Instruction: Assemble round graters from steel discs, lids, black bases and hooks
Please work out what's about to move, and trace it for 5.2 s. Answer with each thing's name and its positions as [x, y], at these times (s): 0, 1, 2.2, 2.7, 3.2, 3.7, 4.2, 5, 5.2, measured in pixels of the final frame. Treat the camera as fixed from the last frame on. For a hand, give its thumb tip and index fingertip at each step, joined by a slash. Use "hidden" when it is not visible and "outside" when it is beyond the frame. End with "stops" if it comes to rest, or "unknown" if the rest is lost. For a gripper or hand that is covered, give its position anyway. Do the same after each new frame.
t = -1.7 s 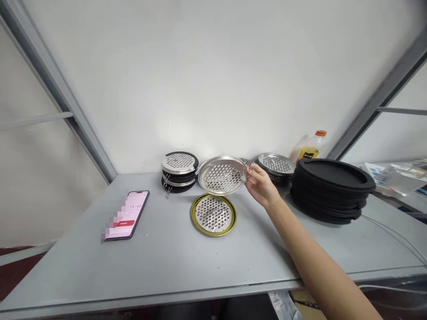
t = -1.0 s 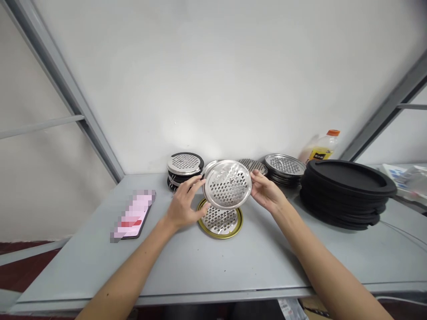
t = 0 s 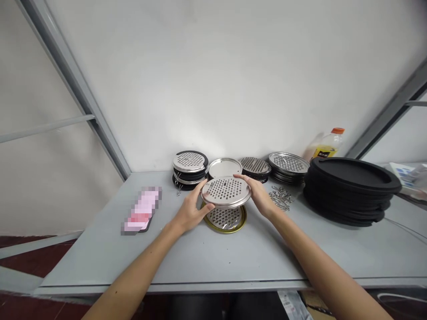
perforated steel lid: [226, 191] [222, 194] [224, 210] [224, 210] [225, 210] [224, 211] [219, 197] [218, 181] [217, 178]
red and yellow tin tray: [224, 218] [224, 218] hidden hidden hidden hidden [225, 205] [223, 195] [222, 192]
left hand: [215, 205]/[208, 180] [210, 201]/[207, 180] [214, 234]/[214, 196] [215, 236]/[214, 201] [215, 217]/[217, 201] [215, 236]/[216, 200] [207, 204]/[209, 196] [209, 202]/[207, 206] [209, 199]/[207, 201]
right hand: [243, 176]/[233, 175] [239, 200]/[228, 186] [242, 229]/[227, 191] [241, 231]/[227, 194] [242, 233]/[228, 196] [241, 232]/[228, 195] [234, 210]/[228, 192] [231, 204]/[224, 197] [232, 201]/[224, 195]

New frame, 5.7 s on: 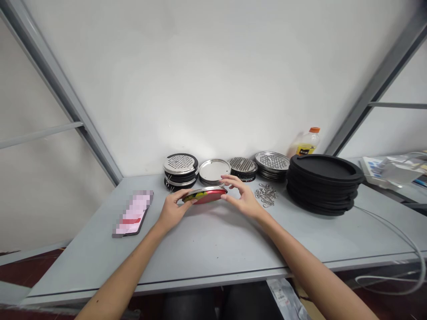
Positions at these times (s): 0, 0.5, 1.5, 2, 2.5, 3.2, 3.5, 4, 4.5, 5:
red and yellow tin tray: [205, 196] [205, 195] [205, 195] [204, 195] [205, 196] [208, 200] [210, 205] [210, 198] [206, 194] [207, 195]
left hand: [195, 199]/[196, 192] [193, 199]/[195, 191] [194, 199]/[195, 192] [194, 199]/[195, 192] [194, 199]/[195, 192] [196, 201]/[198, 195] [198, 207]/[200, 190] [198, 204]/[202, 193] [197, 201]/[196, 188] [196, 198]/[197, 197]
right hand: [224, 193]/[220, 182] [234, 186]/[232, 170] [230, 188]/[230, 169] [230, 189]/[229, 171] [229, 189]/[229, 170] [218, 203]/[214, 194] [224, 198]/[217, 191] [220, 197]/[218, 182] [221, 193]/[220, 186] [218, 199]/[213, 195]

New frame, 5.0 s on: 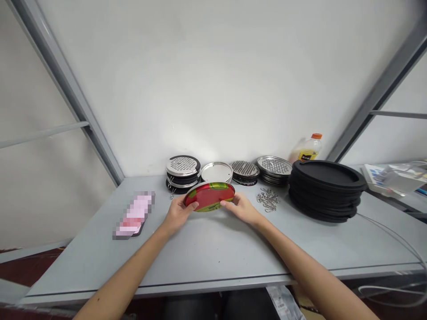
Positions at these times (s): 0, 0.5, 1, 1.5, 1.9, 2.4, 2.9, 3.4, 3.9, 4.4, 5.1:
perforated steel lid: [209, 185] [211, 188] [212, 191] [211, 198] [212, 203] [210, 209] stops
red and yellow tin tray: [209, 197] [214, 196] [212, 200] [213, 208] hidden hidden hidden hidden hidden hidden hidden
left hand: [199, 201]/[200, 199] [200, 200]/[204, 202] [197, 200]/[193, 182] [198, 209]/[205, 198] [206, 224]/[204, 193] [205, 233]/[206, 202] [206, 227]/[207, 202] stops
right hand: [221, 202]/[216, 198] [226, 197]/[221, 195] [228, 197]/[222, 190] [225, 203]/[219, 189] [227, 201]/[218, 194] [245, 183]/[235, 176] [242, 189]/[234, 179] [240, 188]/[236, 178] [236, 188]/[235, 180] [236, 188]/[236, 179] [241, 187]/[237, 175]

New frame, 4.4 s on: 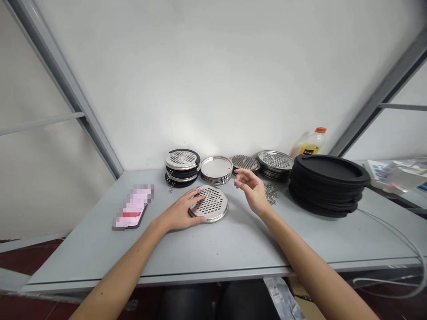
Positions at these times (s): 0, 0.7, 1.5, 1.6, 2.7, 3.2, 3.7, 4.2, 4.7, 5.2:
black round base: [332, 169] [332, 169] [332, 169] [332, 169] [332, 169] [332, 169] [332, 169] [332, 169] [333, 166] [300, 169]
right hand: [236, 181]/[235, 172] [241, 181]/[237, 169] [232, 181]/[227, 176] [226, 188]/[222, 180] [227, 188]/[225, 182] [221, 195]/[217, 191] [222, 194]/[220, 192] [270, 160]/[271, 154] [313, 178]/[317, 173] [297, 178]/[299, 171]

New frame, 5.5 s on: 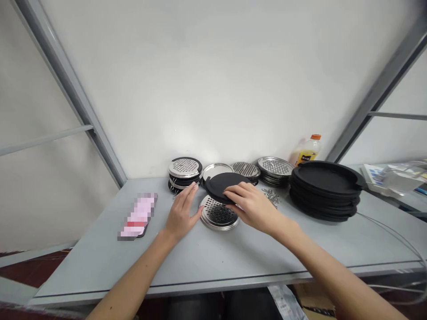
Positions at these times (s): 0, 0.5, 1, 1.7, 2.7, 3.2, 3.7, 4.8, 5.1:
perforated steel lid: [220, 212] [220, 212] [221, 208] [232, 194] [222, 210] [218, 210] stops
black round base: [228, 187] [204, 187] [188, 185] [211, 213] [204, 217] [210, 216] stops
left hand: [202, 206]/[199, 186] [184, 196]/[191, 189] [184, 194]/[183, 187] [191, 209]/[201, 205] [207, 241]/[208, 203] [209, 238]/[205, 209] [206, 236]/[205, 196] [205, 236]/[208, 205] [206, 236]/[208, 205]
right hand: [228, 204]/[222, 197] [224, 206]/[232, 182] [231, 228]/[224, 203] [245, 199]/[238, 195] [236, 212]/[232, 199] [236, 226]/[227, 201] [231, 226]/[223, 192] [235, 228]/[225, 194] [234, 230]/[224, 196]

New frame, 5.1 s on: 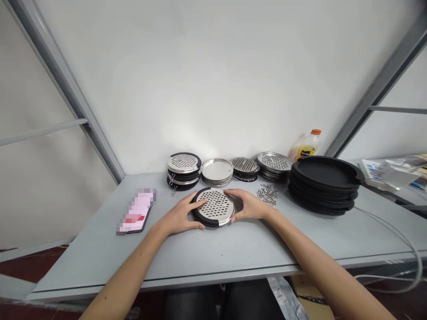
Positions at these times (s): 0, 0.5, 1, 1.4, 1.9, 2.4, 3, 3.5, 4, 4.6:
perforated steel lid: [215, 206] [214, 205] [213, 196] [217, 187] [217, 199] [215, 201] [215, 191] [214, 191] hidden hidden
red and yellow tin tray: hidden hidden [216, 203] [218, 190] [218, 209] [216, 212] [215, 195] [214, 195] hidden hidden
black round base: [211, 212] [210, 210] [208, 202] [215, 196] [216, 205] [214, 206] [215, 199] [214, 201] [215, 206] [212, 210]
left hand: [204, 230]/[207, 200] [206, 231]/[208, 198] [201, 210]/[206, 194] [194, 195]/[200, 188] [201, 209]/[208, 198] [199, 210]/[206, 194] [203, 204]/[206, 197] [199, 202]/[201, 194] [208, 210]/[202, 185] [212, 235]/[217, 212]
right hand: [233, 224]/[223, 191] [228, 226]/[219, 192] [227, 210]/[223, 185] [229, 198]/[227, 191] [228, 205]/[225, 189] [230, 202]/[222, 192] [229, 197]/[226, 188] [229, 201]/[226, 191] [227, 198]/[223, 198] [224, 203]/[222, 192]

